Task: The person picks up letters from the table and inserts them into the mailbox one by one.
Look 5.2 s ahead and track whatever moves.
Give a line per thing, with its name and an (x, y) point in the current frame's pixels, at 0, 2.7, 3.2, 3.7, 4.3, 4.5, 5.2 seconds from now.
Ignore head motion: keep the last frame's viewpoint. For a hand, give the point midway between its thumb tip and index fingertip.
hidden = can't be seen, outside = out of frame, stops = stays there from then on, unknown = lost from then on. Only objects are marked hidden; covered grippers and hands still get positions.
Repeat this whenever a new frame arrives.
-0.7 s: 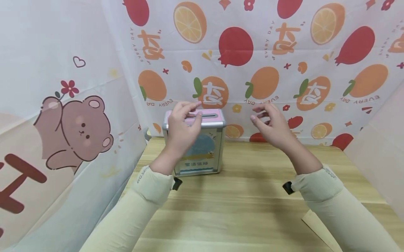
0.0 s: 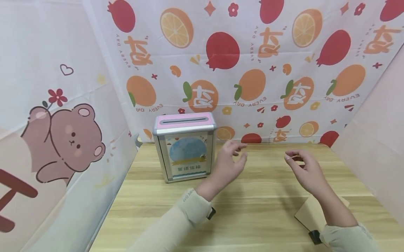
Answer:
brown paper envelope: (318, 213) (314, 210) (311, 210) (316, 213) (308, 207) (298, 199) (243, 145)
right hand: (276, 156) (318, 204) (314, 203) (314, 202) (308, 199) (300, 194) (256, 132)

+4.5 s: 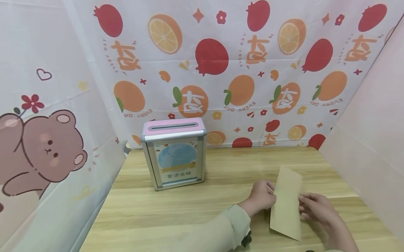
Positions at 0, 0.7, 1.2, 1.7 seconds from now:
brown paper envelope: (287, 202) (238, 139) (203, 96) (177, 94)
left hand: (264, 195) (213, 139) (171, 101) (144, 98)
right hand: (289, 197) (245, 136) (212, 97) (186, 94)

